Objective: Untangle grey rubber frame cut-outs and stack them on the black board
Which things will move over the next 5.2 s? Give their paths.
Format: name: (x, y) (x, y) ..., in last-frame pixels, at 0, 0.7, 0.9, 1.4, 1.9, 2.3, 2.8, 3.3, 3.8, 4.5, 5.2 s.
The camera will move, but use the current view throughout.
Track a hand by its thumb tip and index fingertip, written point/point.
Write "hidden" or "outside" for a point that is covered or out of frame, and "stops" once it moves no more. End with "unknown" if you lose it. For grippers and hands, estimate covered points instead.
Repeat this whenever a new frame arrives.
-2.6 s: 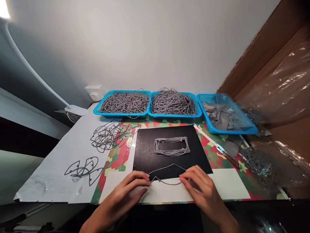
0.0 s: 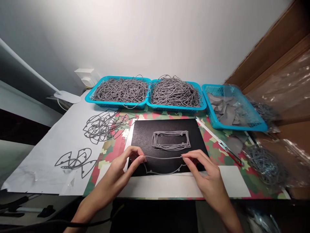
grey rubber frame cut-out: (164, 165) (168, 166) (167, 171) (169, 175) (169, 173) (170, 169) (171, 152) (170, 141) (170, 142) hidden hidden
left hand: (140, 157)/(142, 159) (143, 178)/(148, 178) (142, 172)/(146, 167) (148, 167)/(147, 165) (149, 162)/(149, 159) (150, 158)/(150, 161) (155, 141)/(154, 142) (156, 132)/(154, 135) (132, 127)/(129, 130) (112, 134)/(114, 138) (47, 74)/(56, 73)
right hand: (187, 159)/(182, 159) (189, 168)/(185, 169) (190, 168)/(184, 170) (186, 168)/(186, 167) (186, 168)/(187, 170) (189, 162)/(187, 159) (188, 142)/(189, 144) (184, 132)/(185, 136) (191, 132)/(193, 132) (189, 136)/(191, 135) (194, 133)/(195, 133)

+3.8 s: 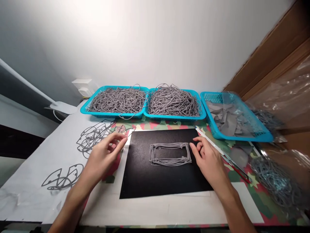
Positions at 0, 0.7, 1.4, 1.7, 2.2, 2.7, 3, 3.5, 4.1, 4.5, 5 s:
grey rubber frame cut-out: hidden hidden (69, 126) (70, 129) (150, 206) (165, 185) (167, 188) (163, 190) (168, 187) (170, 185) (170, 180)
left hand: (129, 140)/(126, 142) (108, 147)/(110, 151) (35, 92)/(47, 89) (45, 95)/(59, 90) (121, 224)/(147, 232) (135, 188)/(144, 193) (132, 181)/(137, 181) (139, 182)/(135, 187) (145, 181)/(143, 183) (145, 177)/(145, 177) (148, 172)/(149, 172)
right hand: (192, 143)/(194, 143) (190, 148)/(192, 146) (196, 145)/(197, 144) (195, 148)/(197, 145) (161, 184)/(135, 192) (178, 184)/(182, 174) (190, 184)/(192, 177) (180, 178)/(181, 183) (188, 175)/(186, 174) (192, 176)/(188, 175) (190, 170)/(188, 169)

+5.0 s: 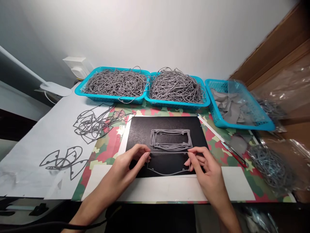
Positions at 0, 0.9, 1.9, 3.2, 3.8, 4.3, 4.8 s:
grey rubber frame cut-out: (169, 163) (171, 144) (171, 141) hidden hidden hidden hidden
grey rubber frame cut-out: hidden hidden hidden (31, 67) (55, 104) (157, 159) (163, 157)
left hand: (148, 155)/(149, 155) (155, 136)/(151, 139) (119, 126)/(116, 125) outside (21, 39)/(54, 47) (139, 154)/(140, 152) (141, 149)/(140, 150)
right hand: (190, 154)/(188, 153) (190, 132)/(191, 135) (194, 131)/(195, 130) (183, 153)/(192, 135) (186, 166)/(195, 141) (174, 165)/(169, 163) (185, 151)/(183, 147)

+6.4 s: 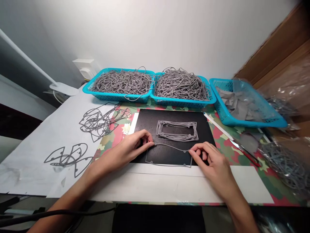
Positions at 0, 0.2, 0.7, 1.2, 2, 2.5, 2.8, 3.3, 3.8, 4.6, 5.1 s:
grey rubber frame cut-out: (170, 155) (170, 155) (179, 133) (177, 132) hidden hidden hidden hidden hidden hidden hidden
grey rubber frame cut-out: hidden hidden hidden hidden hidden (106, 109) (92, 91) (164, 151) (171, 151) (173, 160) (171, 160)
left hand: (153, 143)/(150, 145) (152, 144)/(150, 145) (166, 123)/(161, 125) (161, 116)/(158, 117) (128, 113)/(124, 119) (113, 87)/(107, 97) (78, 39)/(90, 57) (171, 116)/(168, 120) (152, 148)/(148, 149) (138, 170)/(149, 171) (150, 157)/(145, 155)
right hand: (191, 150)/(192, 154) (194, 150)/(194, 156) (199, 128)/(197, 132) (194, 121)/(196, 121) (197, 123)/(198, 125) (199, 121)/(200, 123) (201, 120)/(202, 122) (161, 172)/(154, 167) (190, 149)/(186, 152) (199, 153)/(199, 157) (188, 148)/(191, 155)

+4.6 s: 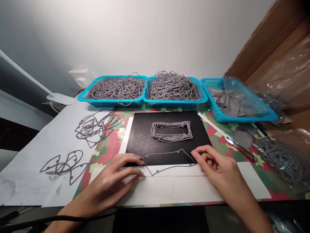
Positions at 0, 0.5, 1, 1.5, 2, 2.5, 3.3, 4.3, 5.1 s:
grey rubber frame cut-out: (169, 162) (167, 162) (169, 159) (169, 161) (170, 137) (170, 130) (170, 130) hidden hidden
grey rubber frame cut-out: hidden hidden hidden hidden hidden hidden hidden (79, 110) (170, 171)
left hand: (133, 173)/(144, 174) (145, 159)/(140, 158) (147, 157)/(146, 154) (149, 154)/(146, 153) (150, 137)/(147, 141) (156, 120)/(153, 126) (105, 133)/(104, 140) (43, 51)/(89, 63) (152, 154)/(150, 157)
right hand: (192, 152)/(193, 157) (181, 148)/(185, 155) (189, 146)/(184, 145) (182, 144)/(177, 146) (183, 117)/(180, 122) (183, 118)/(182, 123) (191, 116)/(189, 117) (187, 121)/(186, 119) (183, 153)/(188, 157)

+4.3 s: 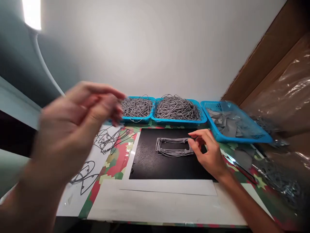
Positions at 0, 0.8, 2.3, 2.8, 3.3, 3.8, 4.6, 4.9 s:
grey rubber frame cut-out: (118, 129) (174, 187) (161, 194) (161, 189) (169, 180) (177, 166) (177, 168) (176, 163)
left hand: (111, 99)/(127, 100) (159, 167)/(156, 171) (137, 189)/(142, 186) (141, 175)/(143, 177) (156, 176)/(155, 175) (157, 160)/(156, 163) (158, 159)/(156, 162) (157, 150)/(155, 153)
right hand: (190, 139)/(189, 136) (186, 168)/(191, 173) (180, 187)/(180, 198) (188, 178)/(183, 184) (190, 162)/(188, 166) (193, 156)/(192, 160) (192, 158)/(194, 163) (195, 154)/(195, 158)

